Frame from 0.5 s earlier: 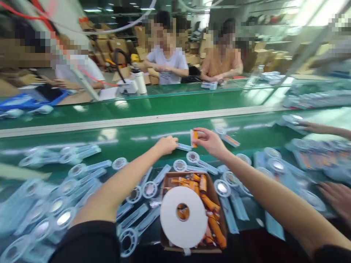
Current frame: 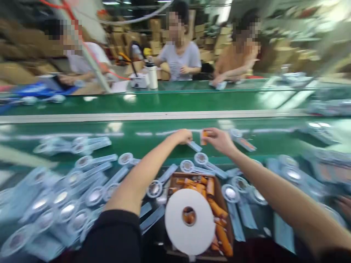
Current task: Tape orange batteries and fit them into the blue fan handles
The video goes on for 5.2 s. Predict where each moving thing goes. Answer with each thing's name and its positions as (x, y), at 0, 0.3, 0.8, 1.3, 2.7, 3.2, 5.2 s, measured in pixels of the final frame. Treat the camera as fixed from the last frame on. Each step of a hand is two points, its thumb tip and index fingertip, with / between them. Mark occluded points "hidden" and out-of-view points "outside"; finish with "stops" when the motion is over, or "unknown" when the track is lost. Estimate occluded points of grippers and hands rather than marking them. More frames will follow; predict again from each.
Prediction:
white tape roll: (190, 221) (190, 221) (190, 221) hidden outside (174, 252) (189, 191)
light blue handheld fan: (195, 144) (198, 142) (278, 169) stops
light blue handheld fan: (208, 164) (208, 164) (208, 164) (208, 164) (208, 164) (208, 164) (210, 148)
orange battery: (205, 137) (202, 139) (259, 155) stops
orange battery: hidden hidden hidden hidden hidden (260, 239) (238, 145)
right hand: (202, 138)/(202, 134) (198, 144)/(195, 139) (207, 148)/(205, 143) outside/(194, 249) outside (239, 203)/(225, 179) (224, 144)/(222, 136)

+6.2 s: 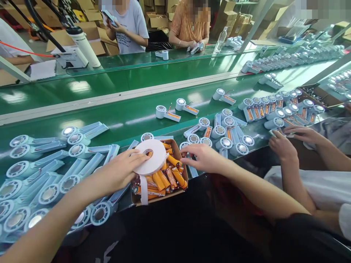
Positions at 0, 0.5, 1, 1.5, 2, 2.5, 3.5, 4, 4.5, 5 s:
white tape roll: (149, 156) (134, 168) (134, 171) (133, 178) (133, 166) (140, 162) (140, 162) (140, 162) (140, 161) (122, 164)
light blue handheld fan: (154, 137) (154, 137) (154, 137) (154, 137) (154, 137) (155, 136) (166, 118) (163, 117) (184, 110) (184, 110)
orange battery: hidden (180, 162) (162, 170) (150, 212) (238, 121) (226, 132) (167, 112) (172, 116) (182, 125) (182, 125)
left hand: (133, 174)/(148, 160) (135, 191)/(133, 174) (136, 193)/(133, 176) (137, 193)/(139, 179) (148, 183)/(144, 165) (156, 138)/(157, 135) (163, 114)/(163, 116) (167, 114)/(166, 115) (146, 172)/(151, 146) (122, 185)/(121, 168)
right hand: (179, 162)/(177, 157) (178, 153)/(172, 141) (170, 150)/(179, 149) (163, 171)/(164, 155) (214, 119)/(208, 114) (222, 136)/(221, 131) (170, 120)/(167, 115) (167, 121)/(167, 118) (186, 132)/(182, 131) (150, 235)/(156, 229)

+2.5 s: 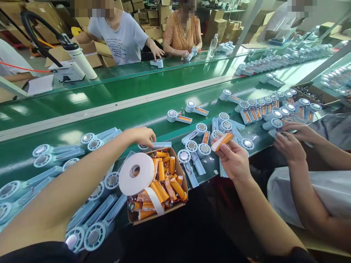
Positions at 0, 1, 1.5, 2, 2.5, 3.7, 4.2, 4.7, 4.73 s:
white tape roll: (136, 173) (136, 173) (136, 173) (137, 174) (118, 178) (123, 191) (130, 198) (150, 178) (150, 178)
light blue handheld fan: (152, 145) (163, 125) (160, 124) (179, 119) stops
orange battery: (222, 142) (165, 122) (175, 121) (190, 120) stops
orange battery: hidden hidden hidden hidden hidden (136, 218) (151, 190) (189, 137) (189, 132)
left hand: (153, 147)/(155, 143) (160, 122)/(160, 123) (164, 121)/(163, 122) (144, 185)/(148, 157) (118, 202)/(116, 183) (123, 210)/(130, 193) (141, 211)/(139, 198) (144, 154)/(147, 146) (143, 146)/(145, 140)
right hand: (220, 143)/(219, 137) (167, 128)/(164, 122) (164, 129)/(164, 125) (183, 140)/(180, 139) (149, 260)/(156, 251) (150, 193)/(144, 172) (157, 169)/(161, 143) (183, 144)/(186, 124) (183, 139)/(185, 122)

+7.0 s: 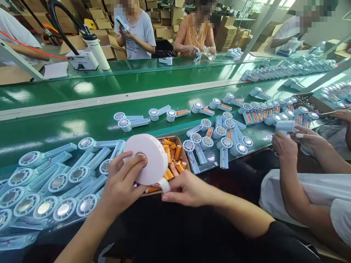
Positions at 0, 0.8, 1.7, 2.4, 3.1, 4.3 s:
white tape roll: (145, 159) (147, 166) (141, 165) (144, 171) (148, 170) (156, 160)
light blue handheld fan: (159, 113) (159, 113) (159, 113) (159, 113) (159, 113) (133, 111)
orange battery: hidden (185, 155) (192, 180) (197, 182) (186, 173) (181, 91)
left hand: (145, 173)/(150, 159) (143, 182)/(150, 170) (142, 181)/(147, 167) (143, 187)/(147, 178) (138, 183)/(152, 170) (131, 113)/(129, 115)
right hand: (162, 211)/(172, 208) (181, 154)/(176, 146) (186, 150)/(182, 150) (195, 167)/(196, 168) (173, 176)/(171, 161) (181, 107)/(185, 97)

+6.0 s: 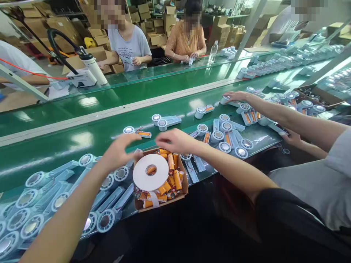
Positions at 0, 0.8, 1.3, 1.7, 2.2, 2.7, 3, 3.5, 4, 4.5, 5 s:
white tape roll: (151, 172) (129, 187) (135, 188) (139, 189) (154, 185) (161, 177) (161, 177) (161, 177) (161, 177) (161, 177) (143, 194)
light blue handheld fan: (168, 123) (168, 123) (168, 123) (168, 123) (168, 123) (189, 113) (189, 120) (189, 120) (188, 119) (198, 113) (198, 113)
orange battery: hidden (174, 171) (165, 177) (162, 182) (200, 139) (221, 102) (199, 106) (192, 116) (194, 117) (197, 118) (197, 118)
left hand: (142, 153)/(142, 141) (130, 207)/(127, 193) (131, 204)/(141, 190) (129, 206)/(147, 188) (154, 198)/(156, 183) (187, 123)/(187, 123) (181, 125)/(183, 126) (185, 118)/(186, 119) (186, 116)/(188, 117) (187, 127)/(189, 120) (141, 204)/(143, 192)
right hand: (155, 144)/(154, 147) (171, 169)/(165, 168) (161, 174)/(159, 163) (164, 175)/(155, 164) (199, 132)/(197, 127) (216, 112)/(220, 102) (194, 113)/(191, 108) (190, 123)/(186, 120) (189, 122)/(190, 122) (199, 115)/(197, 113) (155, 238)/(170, 232)

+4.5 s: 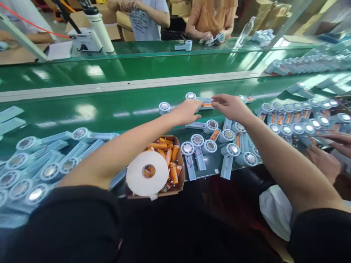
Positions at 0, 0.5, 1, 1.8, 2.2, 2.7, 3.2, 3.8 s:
white tape roll: (148, 174) (132, 187) (121, 185) (131, 182) (139, 186) (147, 174) stops
light blue handheld fan: (195, 97) (195, 97) (195, 97) (195, 97) (195, 97) (213, 89) (155, 112) (149, 126)
orange battery: hidden hidden (173, 169) (165, 175) (174, 158) (264, 149) (220, 129) (155, 124)
left hand: (194, 119)/(198, 111) (129, 195)/(133, 184) (127, 197)/(126, 186) (121, 197)/(138, 184) (143, 198)/(148, 182) (196, 103)/(208, 96) (143, 119)/(150, 119) (148, 122)/(151, 122)
right hand: (211, 107)/(209, 104) (139, 234)/(156, 228) (176, 179)/(169, 177) (158, 183)/(171, 182) (180, 147)/(177, 140) (265, 149)/(263, 140) (217, 130)/(227, 115) (152, 129)/(152, 121)

